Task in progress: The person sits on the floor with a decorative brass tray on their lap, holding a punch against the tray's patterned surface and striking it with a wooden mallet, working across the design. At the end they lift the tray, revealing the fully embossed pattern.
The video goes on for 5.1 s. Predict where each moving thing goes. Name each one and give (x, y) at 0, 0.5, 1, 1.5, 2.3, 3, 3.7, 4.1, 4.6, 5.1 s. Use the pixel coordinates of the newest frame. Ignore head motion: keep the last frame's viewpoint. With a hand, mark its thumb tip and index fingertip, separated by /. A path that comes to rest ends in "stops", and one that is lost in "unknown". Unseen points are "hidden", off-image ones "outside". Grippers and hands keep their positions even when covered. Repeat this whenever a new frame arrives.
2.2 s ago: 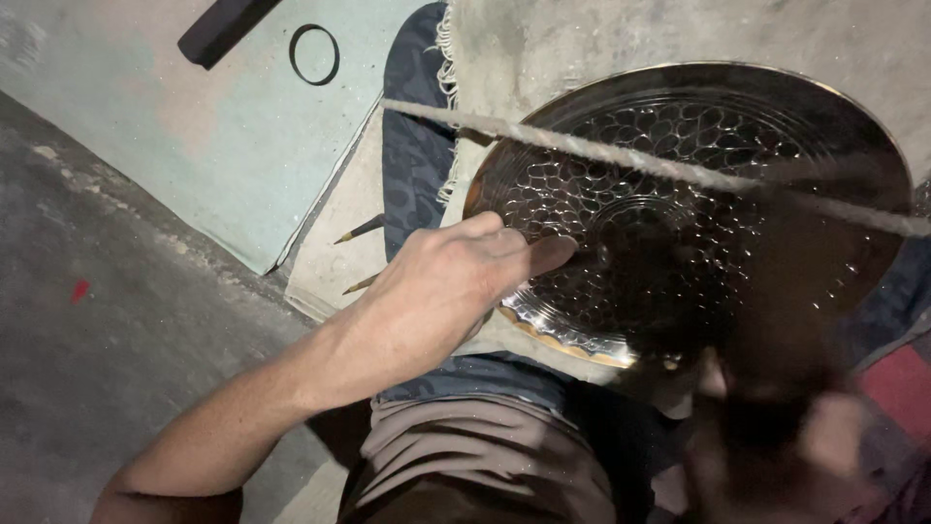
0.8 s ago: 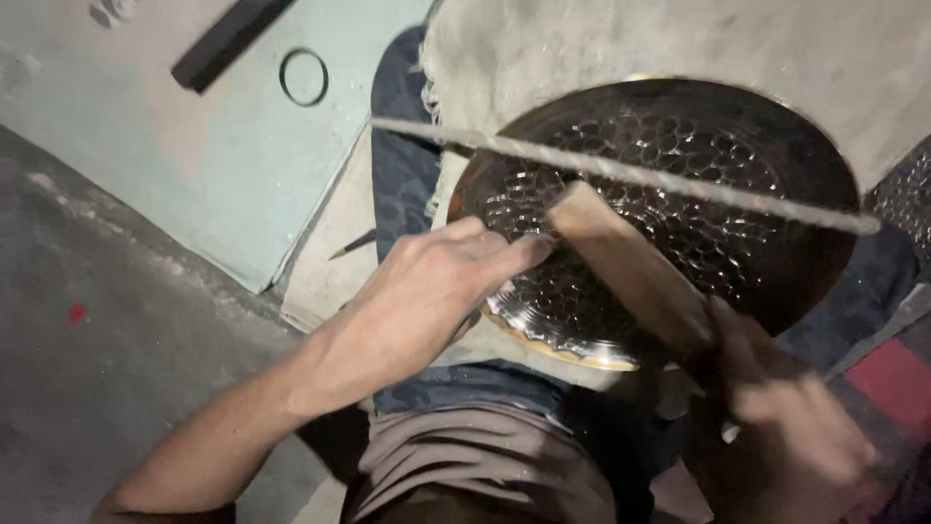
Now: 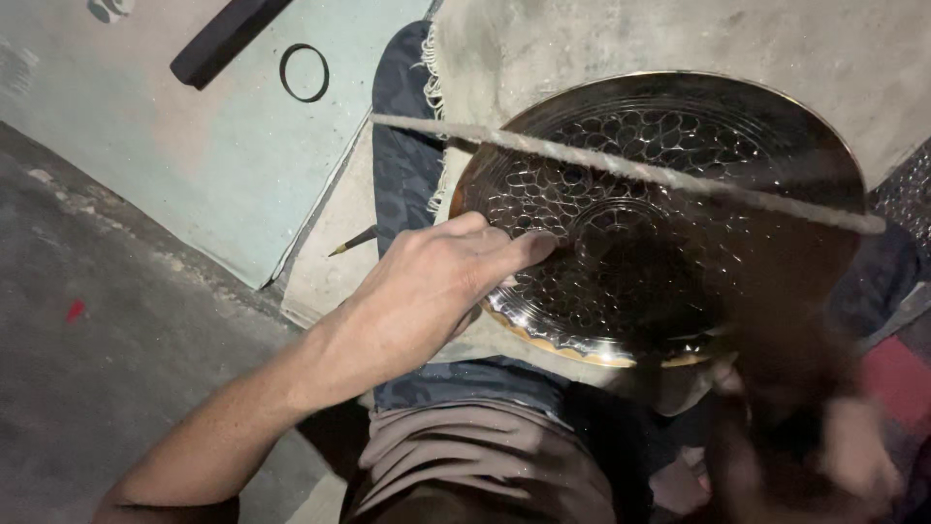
round embossed brass tray: (658, 218) (658, 218) (636, 209) stops
wooden mallet stick: (786, 327) (647, 311) (878, 292) (879, 399) (700, 262) (650, 268) (621, 262) (621, 249) (609, 269) (610, 246)
metal punch with red band: (554, 246) (535, 256) (425, 120) (440, 241) (568, 301) (550, 304) (554, 309) (558, 303) stops
left hand: (472, 275)/(546, 232) (477, 279)/(535, 255) (436, 141)/(434, 100) (470, 279)/(478, 262) (550, 319)/(565, 272) (549, 321)/(557, 274) (544, 323)/(560, 278) (546, 322)/(566, 278) (549, 323)/(559, 286) (544, 322)/(556, 280)
right hand: (727, 367)/(794, 325) (708, 374)/(772, 339) (775, 276)/(855, 237) (770, 340)/(828, 342) (775, 359)/(806, 253) (752, 319)/(738, 260) (691, 309)/(701, 243) (690, 321)/(704, 234) (676, 330)/(691, 255) (704, 305)/(720, 235)

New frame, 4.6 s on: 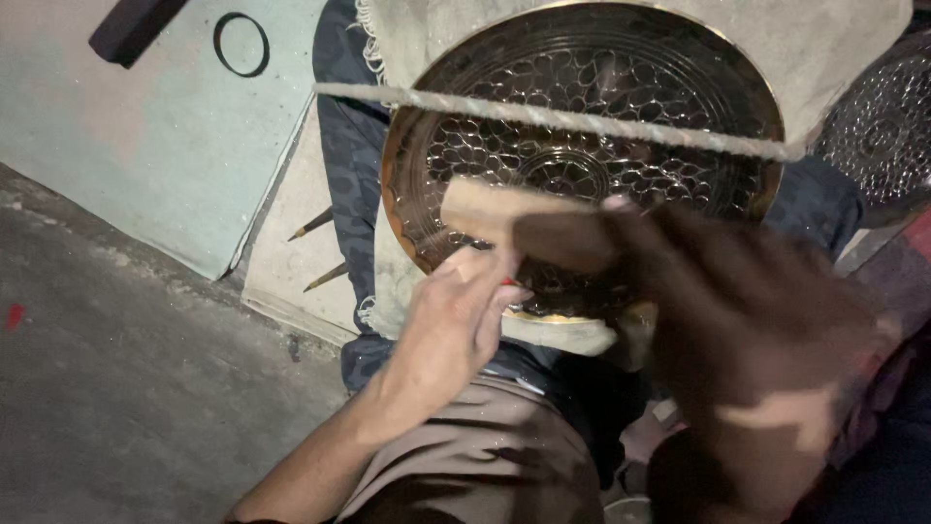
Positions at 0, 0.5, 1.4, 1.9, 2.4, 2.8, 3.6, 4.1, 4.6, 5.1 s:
wooden mallet stick: (567, 233) (566, 208) (596, 174) (683, 167) (618, 254) (707, 253) (557, 227) (580, 233) (564, 218) (807, 237)
metal punch with red band: (516, 275) (516, 270) (517, 262) (519, 263) (516, 268) (517, 260) (514, 268) (510, 262) (518, 260) (516, 251)
left hand: (514, 292)/(522, 254) (509, 291)/(518, 248) (498, 286)/(513, 244) (497, 290)/(512, 242) (499, 288)/(521, 242) (478, 294)/(513, 238) (487, 284)/(515, 241) (470, 285)/(511, 237) (465, 287)/(512, 240) (469, 285)/(500, 230)
right hand: (634, 288)/(643, 213) (657, 261)/(668, 190) (648, 263)/(643, 215) (673, 267)/(685, 205) (629, 312)/(666, 218) (650, 330)/(688, 228) (641, 283)/(657, 240) (668, 301)/(686, 250) (669, 259)/(679, 212) (666, 300)/(687, 217)

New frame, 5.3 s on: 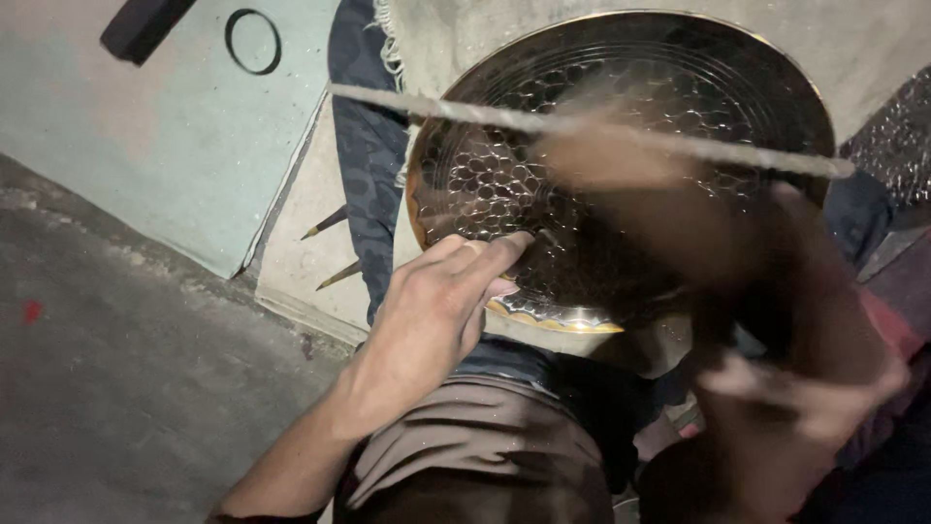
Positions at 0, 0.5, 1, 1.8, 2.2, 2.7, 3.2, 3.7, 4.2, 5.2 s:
wooden mallet stick: (676, 211) (628, 241) (693, 271) (688, 257) (705, 274) (866, 359) (735, 290) (701, 250) (768, 288) (656, 285)
metal punch with red band: (532, 253) (523, 252) (526, 249) (524, 246) (528, 246) (531, 245) (513, 230) (514, 236) (515, 237) (525, 239)
left hand: (481, 290)/(517, 235) (471, 288)/(518, 228) (477, 282)/(518, 230) (476, 282)/(527, 226) (479, 277)/(524, 231) (487, 276)/(524, 232) (483, 268)/(502, 214) (461, 281)/(503, 228) (457, 280)/(507, 221) (469, 274)/(516, 224)
right hand: (696, 342)/(693, 238) (713, 324)/(778, 233) (691, 329)/(759, 255) (713, 328)/(771, 279) (717, 343)/(763, 306) (747, 377)/(764, 363) (687, 310)/(779, 264) (726, 345)/(735, 282) (719, 324)/(753, 298) (711, 352)/(739, 306)

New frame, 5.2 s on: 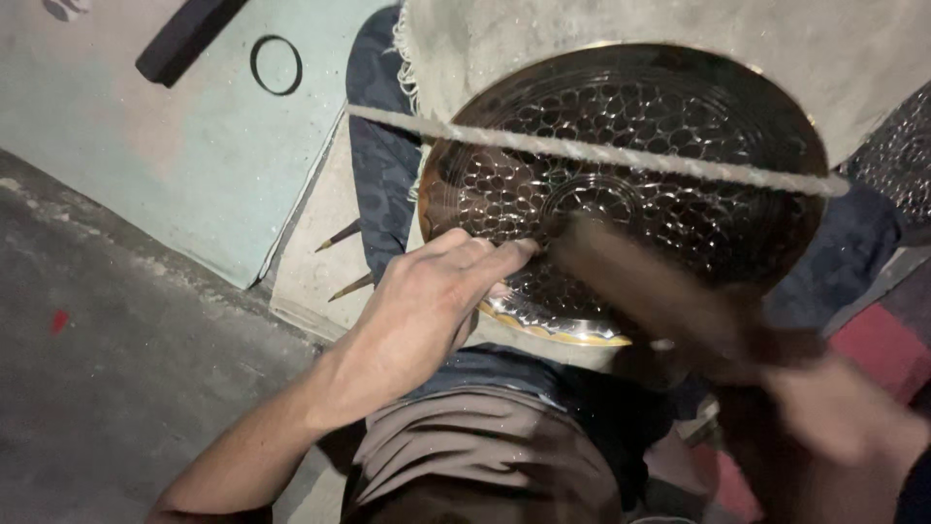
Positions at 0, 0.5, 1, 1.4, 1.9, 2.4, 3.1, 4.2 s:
wooden mallet stick: (669, 301) (858, 369) (767, 333) (864, 352) (866, 363) (667, 288) (638, 291) (640, 287)
left hand: (478, 289)/(525, 240) (470, 295)/(521, 237) (464, 292)/(521, 233) (473, 286)/(519, 232) (470, 284)/(516, 232) (475, 286)/(523, 236) (465, 285)/(520, 233) (448, 275)/(515, 226)
right hand: (727, 371)/(755, 324) (726, 393)/(781, 348) (710, 392)/(781, 347) (733, 356)/(809, 313) (728, 357)/(790, 312) (732, 368)/(751, 343) (710, 367)/(795, 307) (703, 374)/(718, 315)

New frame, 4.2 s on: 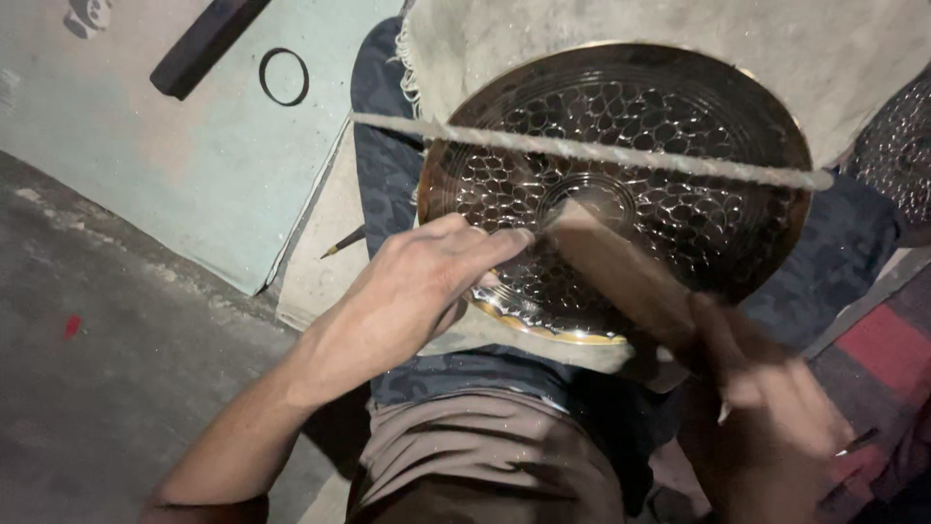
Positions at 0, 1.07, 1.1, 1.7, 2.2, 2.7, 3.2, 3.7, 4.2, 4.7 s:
wooden mallet stick: (640, 288) (826, 235) (834, 242) (862, 372) (719, 217) (918, 173) (702, 187) (684, 233) (673, 253) (721, 232)
metal punch with red band: (529, 245) (383, 102) (383, 100) (557, 276) (571, 274) (568, 271) (575, 271) (577, 277) (580, 282) (565, 278)
left hand: (451, 278)/(516, 229) (410, 127)/(394, 99) (410, 125)/(393, 97) (543, 307)/(565, 261) (552, 304)/(564, 253) (554, 300)/(565, 249) (559, 299)/(569, 251) (555, 304)/(570, 250) (556, 306)/(572, 263) (565, 305)/(562, 259)
right hand: (705, 374)/(718, 314) (719, 280)/(775, 250) (718, 284)/(774, 251) (722, 316)/(797, 288) (750, 302)/(781, 228) (763, 277)/(774, 194) (761, 296)/(768, 208) (773, 266)/(732, 219) (741, 310)/(737, 238) (792, 288)/(826, 245)

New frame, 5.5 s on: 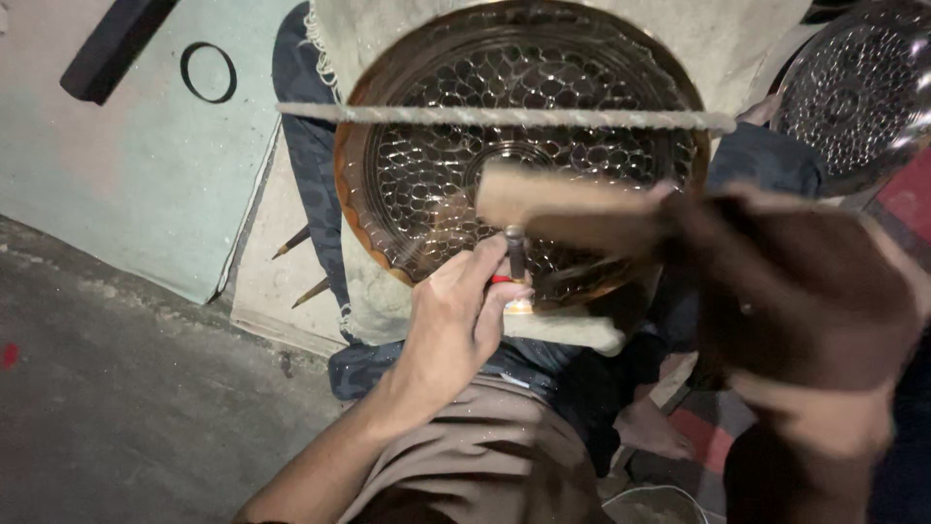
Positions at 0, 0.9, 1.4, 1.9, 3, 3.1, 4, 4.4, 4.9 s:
wooden mallet stick: (604, 213) (584, 228) (681, 165) (585, 239) (633, 165) (567, 230) (583, 223) (568, 235) (646, 179)
metal punch with red band: (516, 258) (504, 263) (510, 257) (509, 270) (501, 258) (501, 266) (494, 260) (488, 266) (496, 260)
left hand: (509, 282)/(507, 239) (503, 284)/(496, 238) (501, 289)/(502, 238) (495, 292)/(504, 248) (492, 288)/(495, 239) (492, 290)/(495, 240) (477, 292)/(484, 238) (473, 290)/(478, 241) (474, 296)/(489, 239)
right hand: (669, 249)/(676, 193) (710, 261)/(676, 209) (683, 264)/(676, 215) (666, 270)/(641, 219) (689, 240)/(665, 201) (705, 251)/(660, 223) (659, 267)/(683, 203) (688, 272)/(653, 213) (657, 344)/(669, 228)

